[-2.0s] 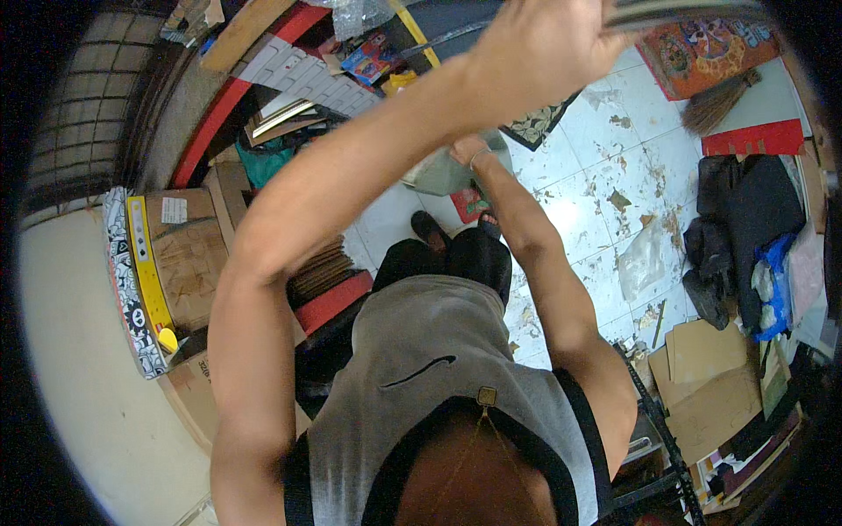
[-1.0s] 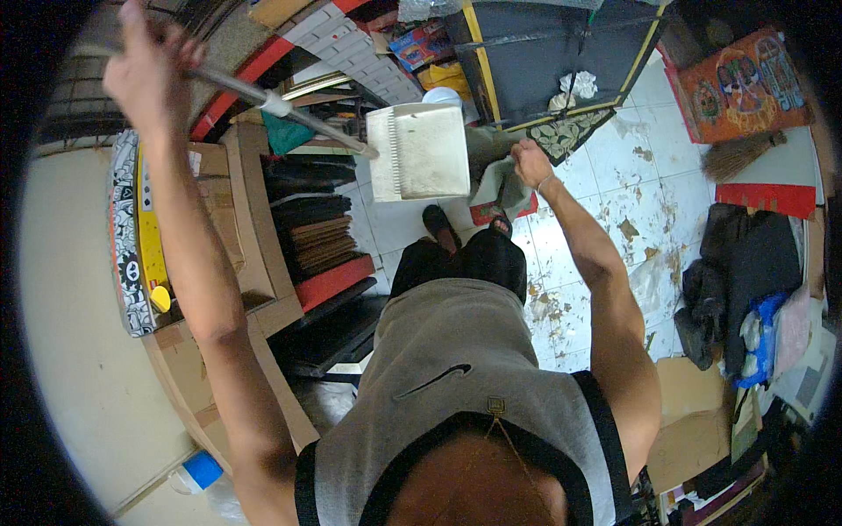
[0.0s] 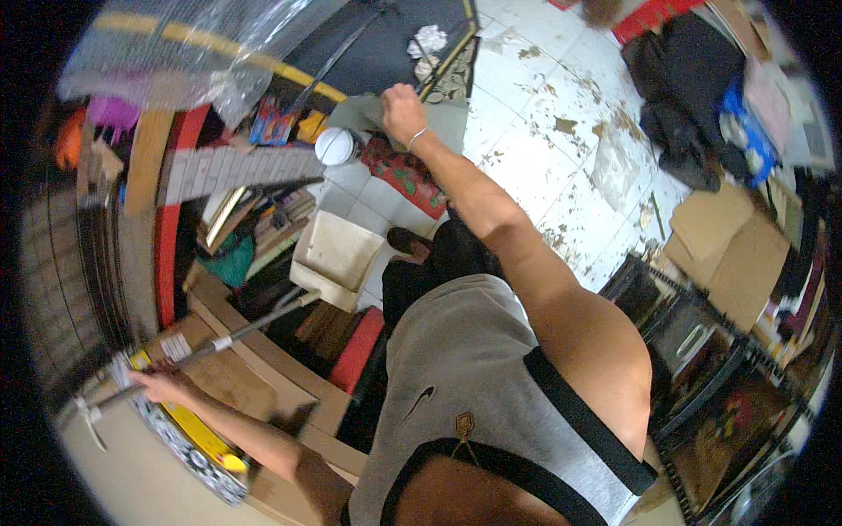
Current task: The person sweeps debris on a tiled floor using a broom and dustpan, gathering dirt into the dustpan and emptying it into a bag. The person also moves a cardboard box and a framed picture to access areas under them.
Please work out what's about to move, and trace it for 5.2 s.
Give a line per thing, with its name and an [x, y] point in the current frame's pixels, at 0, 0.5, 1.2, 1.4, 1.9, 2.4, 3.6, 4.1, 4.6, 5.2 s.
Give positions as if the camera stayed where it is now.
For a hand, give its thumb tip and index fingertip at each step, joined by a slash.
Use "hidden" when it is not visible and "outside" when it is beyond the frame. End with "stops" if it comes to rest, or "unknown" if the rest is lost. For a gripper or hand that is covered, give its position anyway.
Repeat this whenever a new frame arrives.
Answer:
white long-handled dustpan: [334, 259] [366, 240] [515, 320] [553, 342] [630, 378] [632, 404] [607, 432] [612, 416] stops
brown stick broom: hidden [591, 459] [591, 459] [591, 459] [591, 459] [591, 459] [565, 467] [567, 438] [572, 436] [567, 448]
grey-green sack: [401, 125] [421, 138] [442, 178] stops
left hand: [131, 371]/[149, 369] [207, 225]/[218, 245] [526, 245]/[499, 254] [603, 301]/[583, 300] [597, 384]/[598, 383] [604, 409]/[606, 412] [630, 450]/[625, 453] [635, 437]/[629, 430] stops
right hand: [388, 112]/[387, 103] [461, 223]/[468, 223] [500, 380]/[497, 381] [529, 400]/[527, 396] [571, 426]/[568, 422] [572, 470]/[570, 467] [559, 495]/[559, 493] [575, 453]/[572, 449] [576, 454]/[574, 451] [567, 469]/[565, 466]

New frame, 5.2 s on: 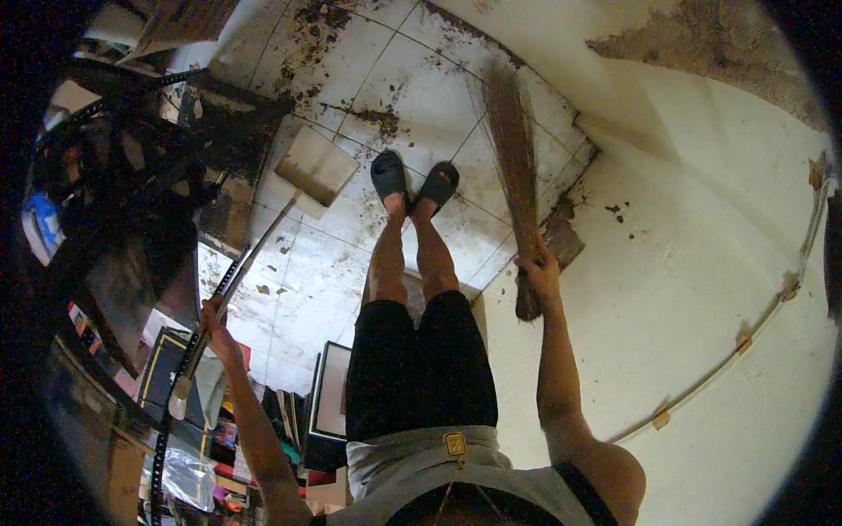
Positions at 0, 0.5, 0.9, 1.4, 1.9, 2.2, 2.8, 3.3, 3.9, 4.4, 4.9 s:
brown stick broom: [517, 184] [548, 167] [551, 169] [543, 136] [511, 121] [526, 131] [499, 104] [506, 117] [568, 158] [543, 153] [524, 166]
left hand: [206, 308]/[217, 301] [208, 303]/[219, 299] [213, 303]/[223, 301] [214, 303]/[222, 300] [217, 306]/[225, 304] [221, 305]/[228, 305] [216, 307]/[226, 305] [218, 306]/[227, 305] [216, 330]/[203, 321] [218, 329]/[212, 318] [229, 329]/[220, 323]
right hand: [516, 253]/[533, 233] [545, 244]/[563, 218] [554, 238]/[566, 218] [555, 206]/[564, 176] [532, 199]/[541, 168] [541, 219]/[550, 189] [526, 180]/[530, 153] [547, 198]/[551, 165] [592, 240]/[598, 218] [585, 240]/[589, 213] [563, 237]/[567, 211]

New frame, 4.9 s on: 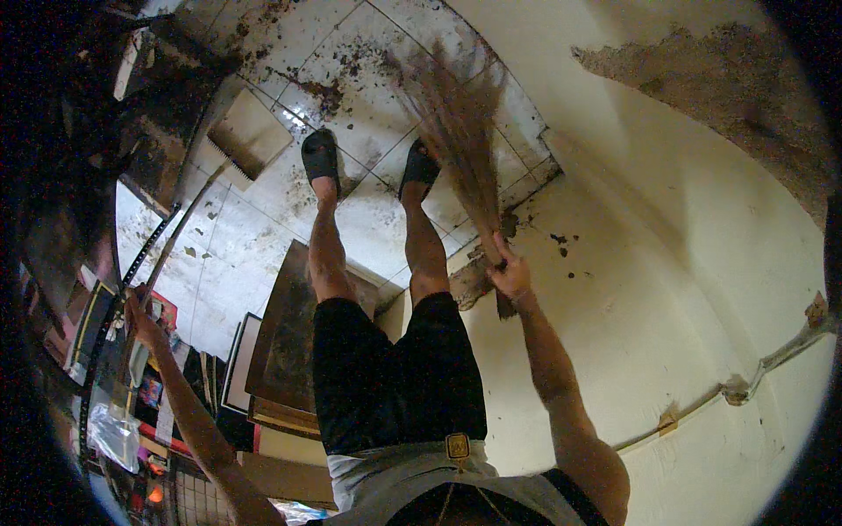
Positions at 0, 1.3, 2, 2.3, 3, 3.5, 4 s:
white long-handled dustpan: [246, 138] [201, 146] [191, 144] [182, 147] [185, 151] [190, 154] [200, 171]
brown stick broom: [471, 171] [394, 27] [338, 5] [357, 62] [306, 60] [316, 38] [348, 135]
left hand: [139, 300]/[132, 293] [132, 280]/[137, 278] [129, 284]/[135, 281] [125, 285]/[134, 279] [121, 293]/[132, 287] [127, 277]/[131, 270] [129, 269]/[129, 257]
right hand: [491, 261]/[502, 233] [416, 116]/[433, 70] [375, 69]/[380, 34] [447, 156]/[437, 103] [425, 103]/[383, 74] [364, 107]/[365, 73] [419, 223]/[416, 165]

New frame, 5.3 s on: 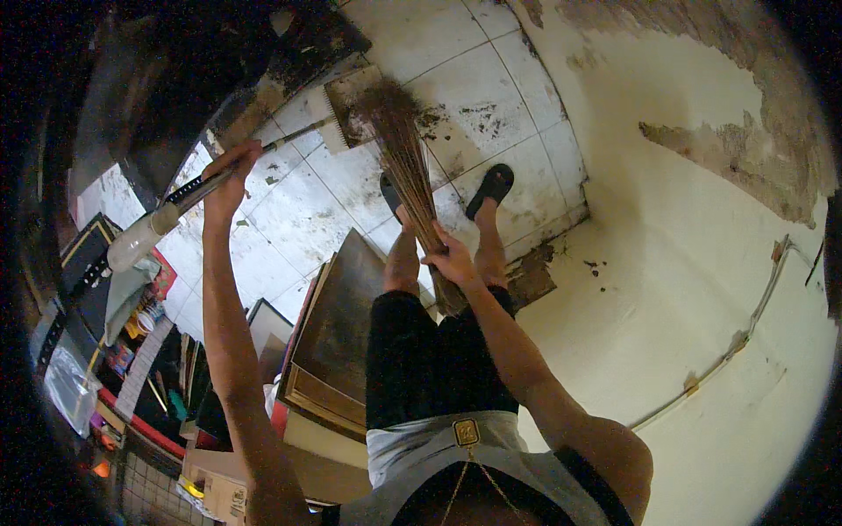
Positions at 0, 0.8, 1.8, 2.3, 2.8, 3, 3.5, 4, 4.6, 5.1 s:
white long-handled dustpan: [346, 112] [357, 111] [362, 110] [351, 104] [348, 110] [347, 109] [345, 110] [338, 114] [305, 132] [263, 161]
brown stick broom: [410, 184] [389, 197] [404, 199] [523, 47] [537, 48] [528, 70] outside [457, 137] [483, 85] [337, 204]
left hand: [252, 156]/[254, 147] [248, 155]/[250, 146] [223, 188]/[224, 177] [212, 252]/[214, 243] [230, 250]/[233, 243] [235, 250]/[241, 243] [233, 249]/[239, 245] [236, 232]/[245, 230] [181, 270]/[198, 264] [167, 241]/[179, 238]
right hand: [433, 259]/[442, 227] [388, 262]/[407, 227] [439, 282]/[442, 237] [535, 106]/[539, 88] [573, 121]/[571, 91] [561, 126]/[558, 105] [552, 31]/[544, 8] [512, 177]/[493, 143] [495, 147]/[498, 129] [364, 254]/[365, 214]

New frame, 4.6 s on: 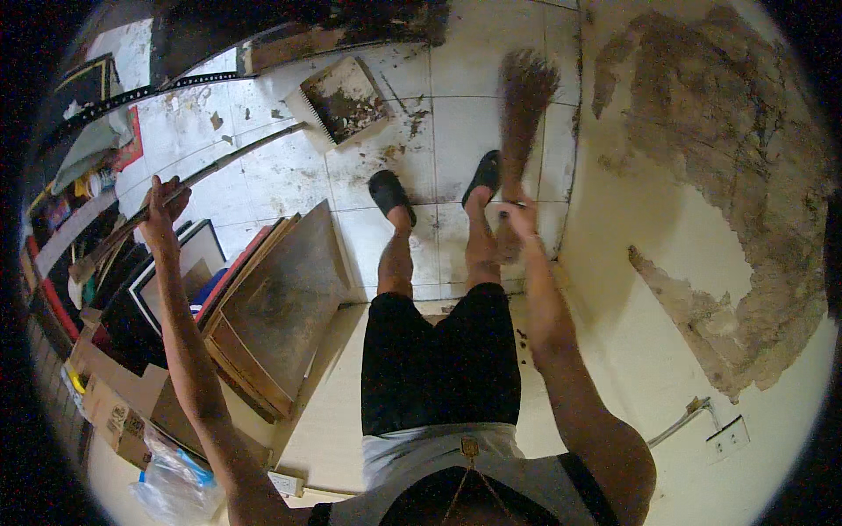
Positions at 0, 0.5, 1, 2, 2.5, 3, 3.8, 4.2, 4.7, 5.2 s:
white long-handled dustpan: [339, 104] [291, 104] [301, 98] [316, 107] [311, 119] [306, 124] [270, 141] [272, 140] [266, 139] [272, 136]
brown stick broom: [518, 147] [329, 185] [530, 232] [498, 296] [415, 267] [306, 274] [305, 228] [404, 249] [408, 194] [551, 270]
left hand: [153, 181]/[171, 181] [151, 138]/[163, 139] [134, 163]/[148, 156] [171, 128]/[183, 120] [150, 149]/[161, 138] [156, 163]/[167, 154] [134, 201]/[144, 188] [121, 209]/[131, 194] [112, 220]/[126, 216] [168, 225]/[159, 220]
right hand: [496, 208]/[508, 193] [332, 246]/[350, 208] [504, 308]/[519, 285] [483, 370]/[486, 353] [386, 286]/[383, 283] [322, 332]/[331, 307] [297, 280]/[317, 255] [409, 331]/[420, 309] [385, 264]/[403, 242] [513, 322]/[530, 306]

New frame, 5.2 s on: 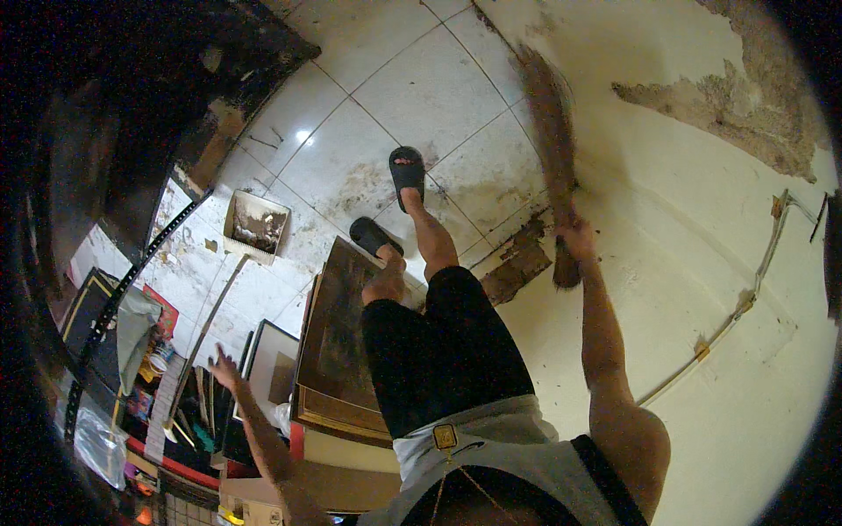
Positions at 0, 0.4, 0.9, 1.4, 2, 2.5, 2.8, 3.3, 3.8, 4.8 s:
white long-handled dustpan: [255, 226] [255, 226] [255, 226] [255, 226] [255, 226] [255, 226] [255, 226] [255, 226] [255, 226] [229, 239]
brown stick broom: [555, 160] [485, 182] [466, 174] [473, 93] [450, 37] outside outside [351, 11] [369, 87] [249, 268]
left hand: [219, 346]/[212, 348] [283, 294]/[268, 284] [309, 299]/[305, 291] [315, 310]/[312, 306] [330, 291]/[328, 286] [350, 193]/[351, 194] [348, 177]/[350, 181] [361, 201]/[362, 202] [387, 248]/[383, 245] [161, 348]/[165, 339]
right hand: [553, 231]/[561, 206] [519, 253]/[522, 225] [491, 250]/[492, 222] [476, 162]/[481, 144] [453, 98]/[458, 82] [407, 2]/outside [399, 23]/[391, 9] [416, 45]/[406, 28] [410, 121]/[407, 111] [273, 304]/[271, 273]

